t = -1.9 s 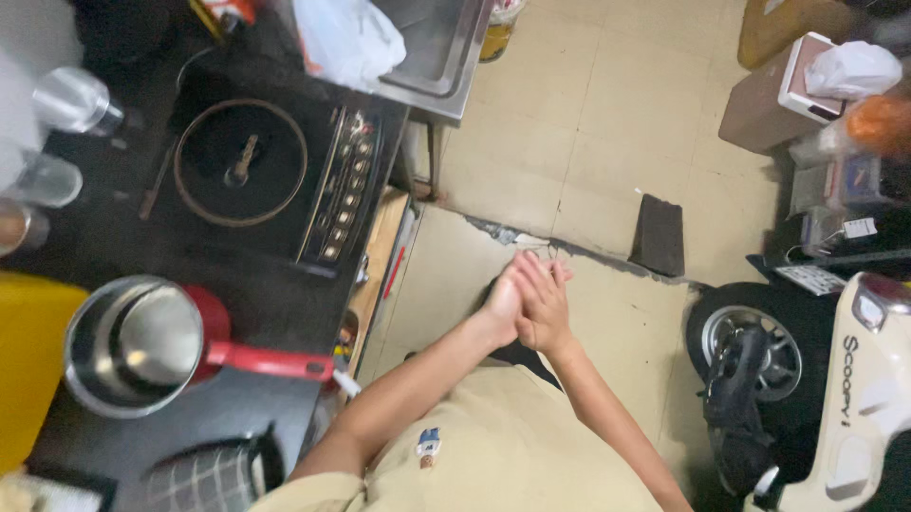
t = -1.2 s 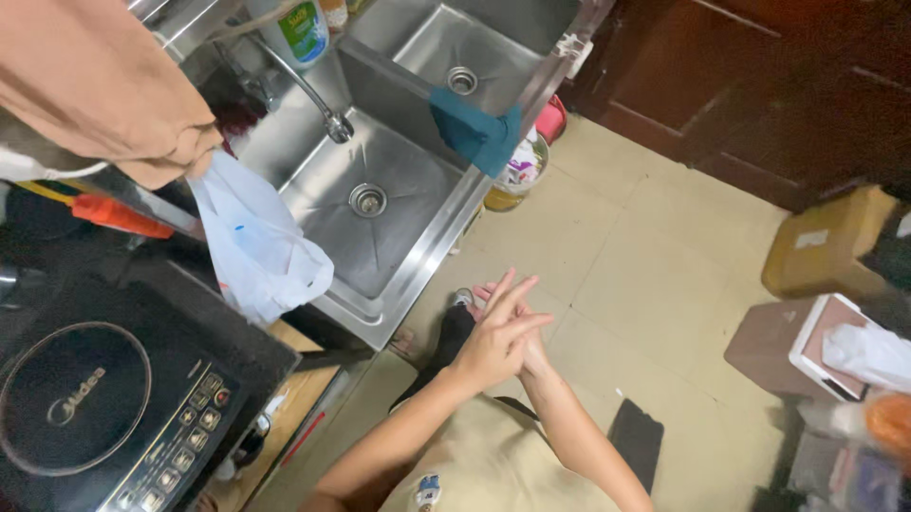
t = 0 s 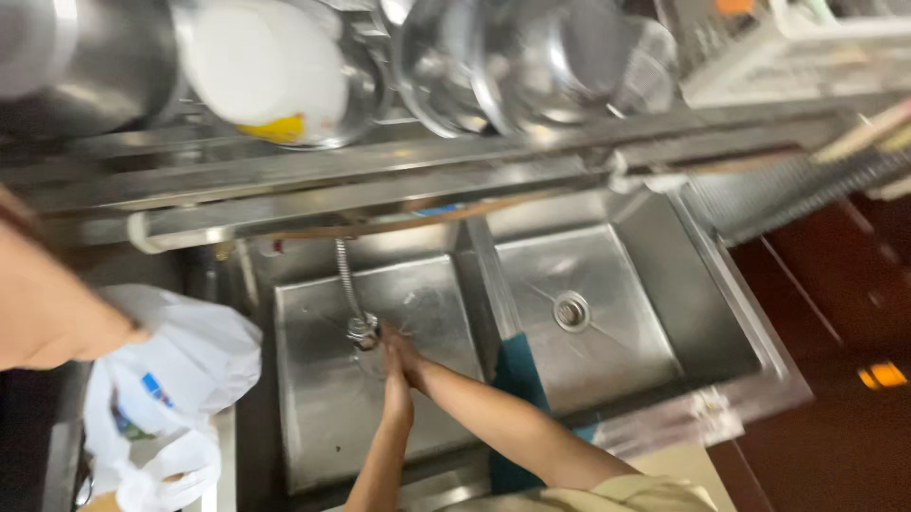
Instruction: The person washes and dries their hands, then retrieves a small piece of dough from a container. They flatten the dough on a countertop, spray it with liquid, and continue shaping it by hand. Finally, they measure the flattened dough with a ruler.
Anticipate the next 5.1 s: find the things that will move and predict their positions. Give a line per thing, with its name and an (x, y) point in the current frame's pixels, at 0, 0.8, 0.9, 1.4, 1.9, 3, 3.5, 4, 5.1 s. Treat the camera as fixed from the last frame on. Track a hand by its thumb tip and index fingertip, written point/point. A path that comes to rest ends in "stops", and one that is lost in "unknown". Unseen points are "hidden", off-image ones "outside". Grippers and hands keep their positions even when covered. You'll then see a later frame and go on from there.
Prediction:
peach hand towel: (50, 296) (50, 296) (50, 296) (50, 296) (50, 296) (50, 296) (50, 296) (24, 230) (109, 163)
left hand: (358, 336)/(379, 324) (378, 299)/(396, 304) (397, 302)/(409, 308) (397, 313)/(398, 311) (314, 214)/(353, 220) (316, 408)/(324, 399) (236, 335)/(188, 323) (63, 274)/outside (267, 314)/(95, 274)
right hand: (368, 330)/(350, 337) (375, 311)/(374, 285) (391, 297)/(390, 285) (396, 316)/(380, 320) (386, 308)/(392, 332) (499, 283)/(495, 271) (447, 369)/(434, 329) (335, 381)/(304, 324) (254, 241)/(202, 229)

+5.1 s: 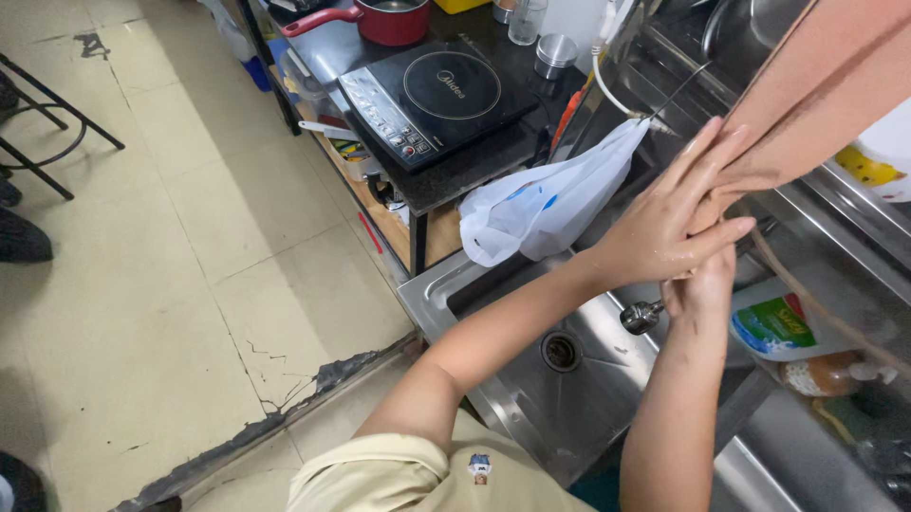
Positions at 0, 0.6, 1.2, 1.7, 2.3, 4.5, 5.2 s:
peach hand towel: (811, 102) (791, 111) (778, 119) (780, 123) (781, 123) hidden hidden
left hand: (745, 229)/(728, 132) (716, 229)/(744, 157) (691, 231)/(712, 151) (680, 231)/(707, 153) (677, 233)/(705, 153) (180, 194)/(190, 190) outside
right hand: (738, 202)/(709, 172) (712, 229)/(704, 207) (655, 238)/(673, 213) (663, 241)/(660, 225) (673, 243)/(659, 229) unknown

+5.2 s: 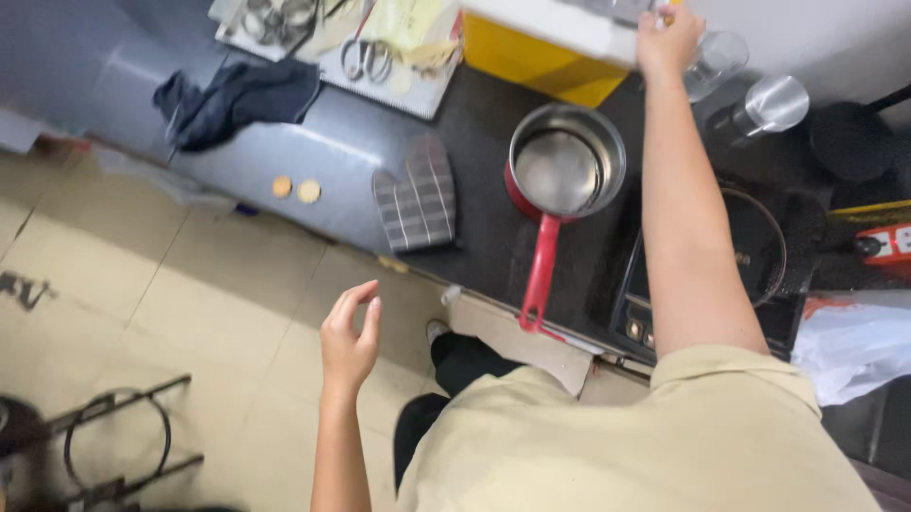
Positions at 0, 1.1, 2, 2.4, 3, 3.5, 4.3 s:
small rectangular steel tray: (615, 9) (704, 218) (709, 275) stops
white box lid with yellow handle: (548, 20) (548, 20) (548, 20) (559, 6) outside stops
bunch of small metal cutters: hidden (706, 250) (706, 250) (706, 250) (706, 250) (685, 262) (769, 113)
left hand: (376, 304)/(374, 288) outside outside outside outside outside (447, 64)/(454, 46)
right hand: outside (760, 301)/(763, 297) (731, 268)/(737, 270) (660, 24)/(662, 45) (695, 208)/(746, 220) (675, 261)/(693, 260) (756, 103)/(782, 99)

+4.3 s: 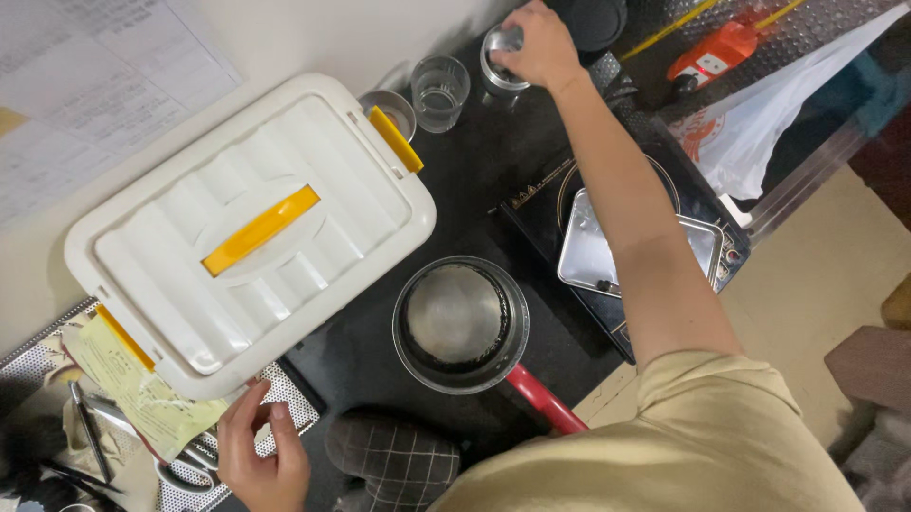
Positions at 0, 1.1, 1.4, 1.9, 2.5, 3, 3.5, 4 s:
white box lid with yellow handle: (255, 235) (255, 235) (255, 235) (255, 235) (255, 234) (191, 183) (192, 193) (220, 302)
bunch of small metal cutters: (505, 50) (505, 71) (505, 71) (505, 71) (505, 71) (505, 71) (505, 71) hidden
small metal piping tip: (605, 286) (602, 282) (628, 289) (581, 177) (534, 57) (510, 93) (498, 108) hidden
white and lime green zip pouch: hidden hidden hidden hidden hidden (260, 246) (251, 255) (520, 342)
left hand: (280, 401)/(262, 383) (379, 380)/(381, 366) (394, 392)/(397, 378) (382, 390)/(384, 375) (299, 337)/(280, 306) (109, 297)/(71, 278) (136, 269)/(84, 256) (418, 366)/(325, 280)
right hand: (490, 55)/(501, 30) (602, 284)/(600, 274) (622, 295)/(625, 280) (574, 188)/(577, 171) (524, 64)/(532, 64) (506, 103)/(509, 100) (347, 153)/(348, 125) (685, 170)/(646, 109)

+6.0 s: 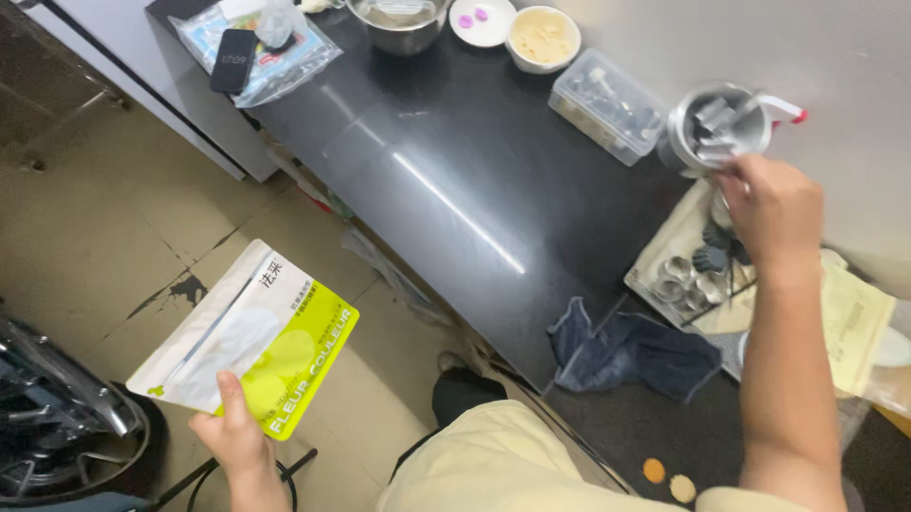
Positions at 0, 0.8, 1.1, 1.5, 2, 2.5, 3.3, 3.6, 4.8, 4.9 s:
small steel cup: (716, 129) outside hidden hidden hidden hidden hidden hidden hidden hidden
white and lime green zip pouch: (249, 338) (267, 266) (309, 180) (396, 110) (390, 114) (400, 104) (419, 142) (426, 134) (401, 157) (402, 171)
left hand: (227, 371)/(226, 359) (244, 276)/(238, 274) (295, 217)/(295, 214) (409, 153)/(417, 153) (419, 147)/(416, 159) (402, 147)/(394, 153) (395, 157)/(412, 135) (407, 189)/(406, 141) (373, 181)/(384, 178) (374, 193)/(384, 191)
right hand: (719, 179)/(736, 183) outside unknown

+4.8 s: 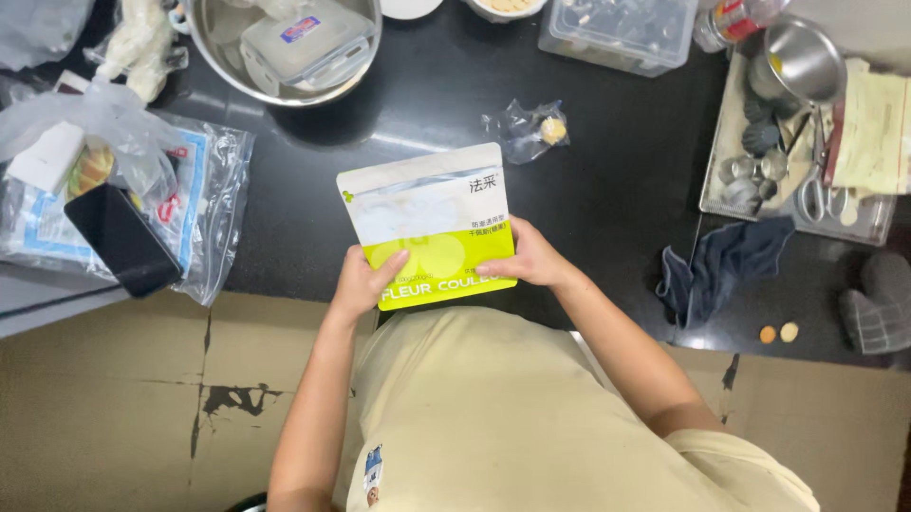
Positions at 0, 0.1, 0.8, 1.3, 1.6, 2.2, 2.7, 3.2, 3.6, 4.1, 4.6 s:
white and lime green zip pouch: (430, 228) (437, 238) (666, 24) (640, 26) (640, 26) (640, 26) (640, 26) (640, 26) (640, 26) (640, 26) outside
small piece of yellow dough: (551, 131) (551, 131) (555, 128) (581, 191) (564, 217) (502, 226) (527, 215) (535, 203) (467, 232) (485, 209) hidden
clear plastic wrap: (522, 131) (522, 131) (522, 125) (552, 184) (551, 231) (575, 187) (626, 127) (626, 127) (393, 82) (599, 58) outside
left hand: (405, 260)/(404, 242) (417, 273)/(416, 257) (535, 168)/(548, 141) (573, 202)/(563, 174) (544, 213)/(544, 206) (487, 230)/(487, 217) (513, 219)/(516, 208) (523, 203)/(520, 195) (459, 231)/(458, 225) (487, 223)/(478, 206) (650, 15)/outside
right hand: (483, 266)/(480, 219) (482, 273)/(476, 247) (670, 24)/outside (574, 172)/(559, 171) (561, 196)/(550, 190) (613, 167)/(601, 164) (638, 181)/(659, 161) (533, 207)/(529, 193) (411, 126)/(396, 51) (610, 46)/(608, 16) outside

